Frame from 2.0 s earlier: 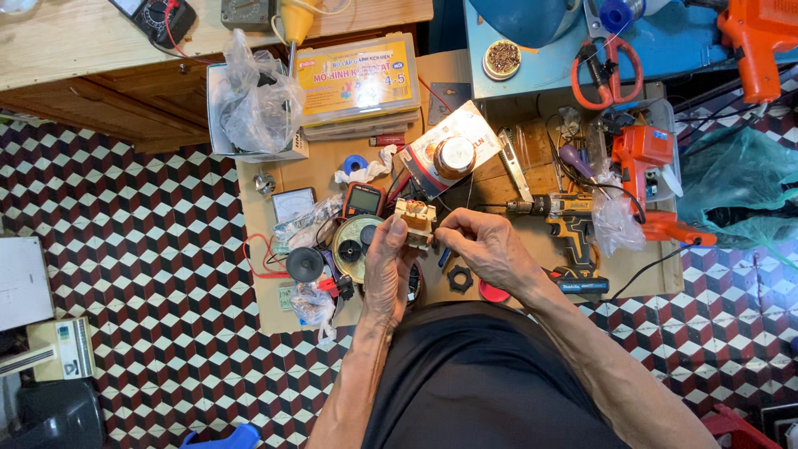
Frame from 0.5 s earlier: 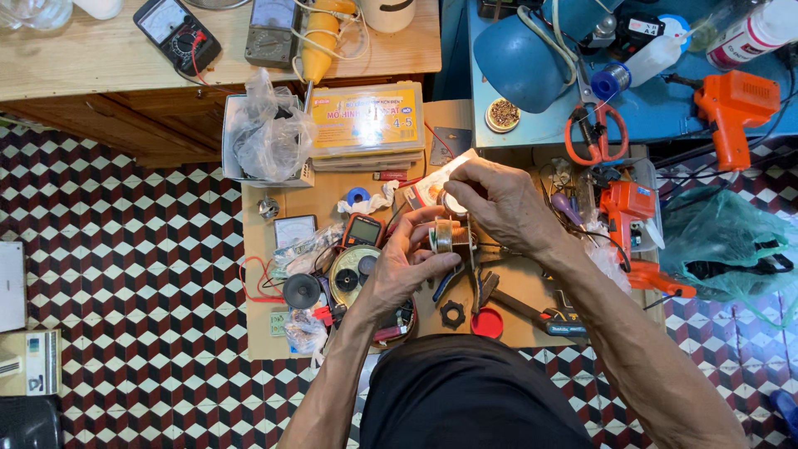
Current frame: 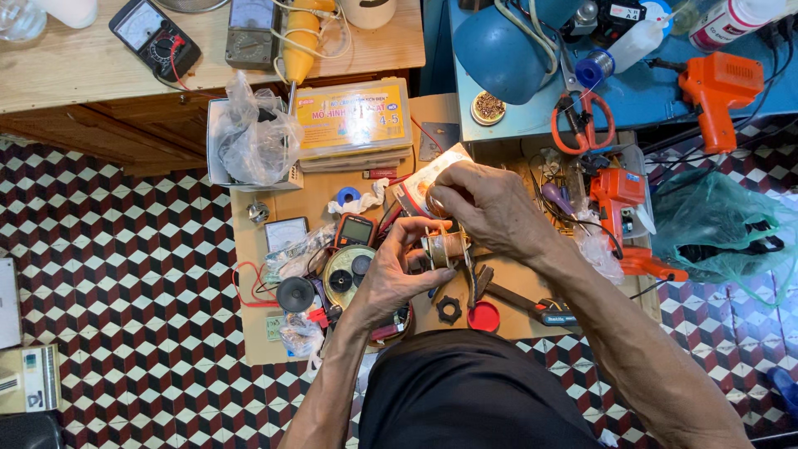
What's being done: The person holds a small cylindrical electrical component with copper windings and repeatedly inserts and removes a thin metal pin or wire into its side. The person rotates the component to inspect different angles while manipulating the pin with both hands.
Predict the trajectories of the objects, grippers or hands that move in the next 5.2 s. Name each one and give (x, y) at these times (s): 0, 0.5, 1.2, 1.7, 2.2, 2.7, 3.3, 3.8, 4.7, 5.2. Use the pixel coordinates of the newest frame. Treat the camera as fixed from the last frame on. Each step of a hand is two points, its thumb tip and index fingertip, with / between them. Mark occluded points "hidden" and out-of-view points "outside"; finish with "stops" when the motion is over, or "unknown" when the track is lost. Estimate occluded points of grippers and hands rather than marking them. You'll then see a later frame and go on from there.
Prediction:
cream plastic bobbin with copper windings: (446, 248) (437, 238) (437, 257) (412, 249) (378, 229) (383, 228) (377, 235) (376, 253) (443, 258) (409, 223)
thin copper wire: hidden hidden hidden (449, 198) (464, 209) (452, 213) (437, 218) (418, 226) (446, 236) (438, 257)
left hand: (450, 275)/(438, 227) (444, 265)/(422, 231) (451, 279)/(432, 233) (393, 263)/(399, 228) (359, 241)/(375, 215) (357, 240)/(388, 217) (347, 241)/(384, 215) (353, 250)/(412, 232) (442, 277)/(433, 236) (412, 246)/(389, 215)
right hand: (437, 193)/(443, 191) (449, 253)/(454, 247) (441, 221)/(445, 216) (454, 162)/(461, 159) (510, 196)/(510, 199) (487, 192)/(489, 199) (466, 197)/(472, 199) (439, 184)/(445, 188) (455, 229)/(462, 225) (455, 278)/(460, 271)

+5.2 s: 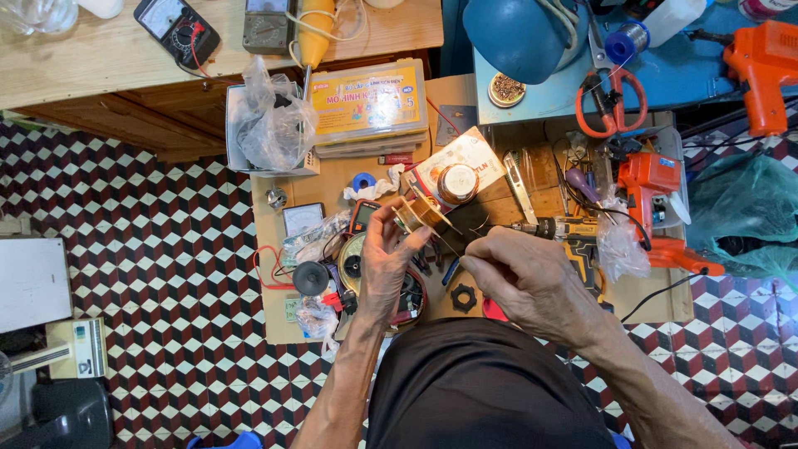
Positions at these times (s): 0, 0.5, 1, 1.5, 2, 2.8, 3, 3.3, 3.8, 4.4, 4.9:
cream plastic bobbin with copper windings: (421, 210) (411, 205) (412, 208) (435, 229) (462, 252) (448, 207) (447, 205) (449, 209) (455, 216) (443, 215) (451, 212)
thin copper wire: (448, 244) (451, 239) (454, 234) (463, 218) (466, 221) (473, 226) (469, 227) (471, 227) (473, 226) (470, 222) (479, 220)
left hand: (424, 233)/(402, 201) (403, 220)/(393, 196) (391, 219)/(403, 202) (418, 238)/(421, 208) (459, 279)/(447, 233) (444, 220)/(422, 191) (440, 220)/(422, 194) (435, 219)/(423, 196) (435, 222)/(434, 200) (462, 225)/(442, 197) (471, 230)/(442, 195)
right hand: (464, 266)/(470, 259) (478, 258)/(480, 257) (482, 250)/(483, 248) (473, 223)/(472, 228) (454, 189)/(459, 185) (481, 238)/(485, 235) (479, 237)/(482, 234) (479, 234)/(482, 234) (478, 233)/(479, 234) (475, 232)/(472, 232) (482, 226)/(478, 232)

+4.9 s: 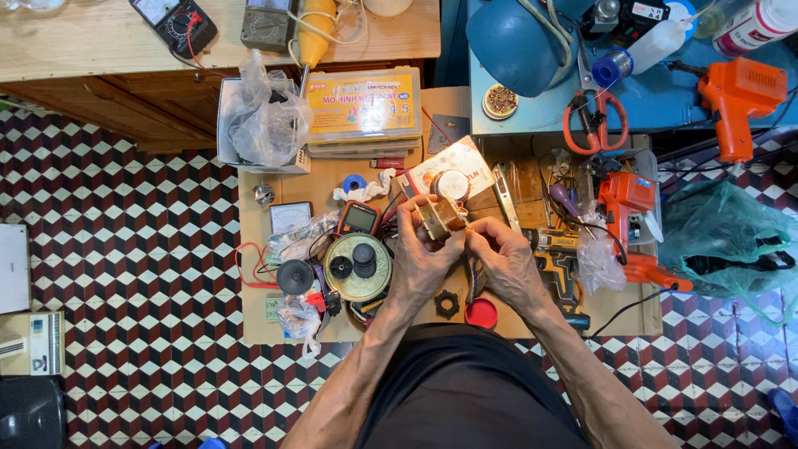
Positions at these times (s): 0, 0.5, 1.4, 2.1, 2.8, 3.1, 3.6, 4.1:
cream plastic bobbin with copper windings: (440, 217) (439, 213) (439, 220) (430, 224) (450, 248) (457, 248) (442, 220) (441, 210)
thin copper wire: (466, 227) (465, 228) (461, 226) hidden hidden hidden hidden (450, 242)
left hand: (459, 236)/(432, 200) (449, 234)/(429, 191) (458, 227)/(426, 197) (432, 241)/(430, 206) (441, 253)/(451, 216) (449, 257)/(452, 211) (450, 239)/(430, 193) (436, 226)/(417, 181)
right hand: (469, 233)/(465, 239) (468, 232)/(463, 236) (469, 230)/(463, 233) (459, 216)/(450, 221) (449, 185)/(452, 184) (457, 188)/(459, 185) (462, 228)/(470, 229) (460, 260)/(464, 254)

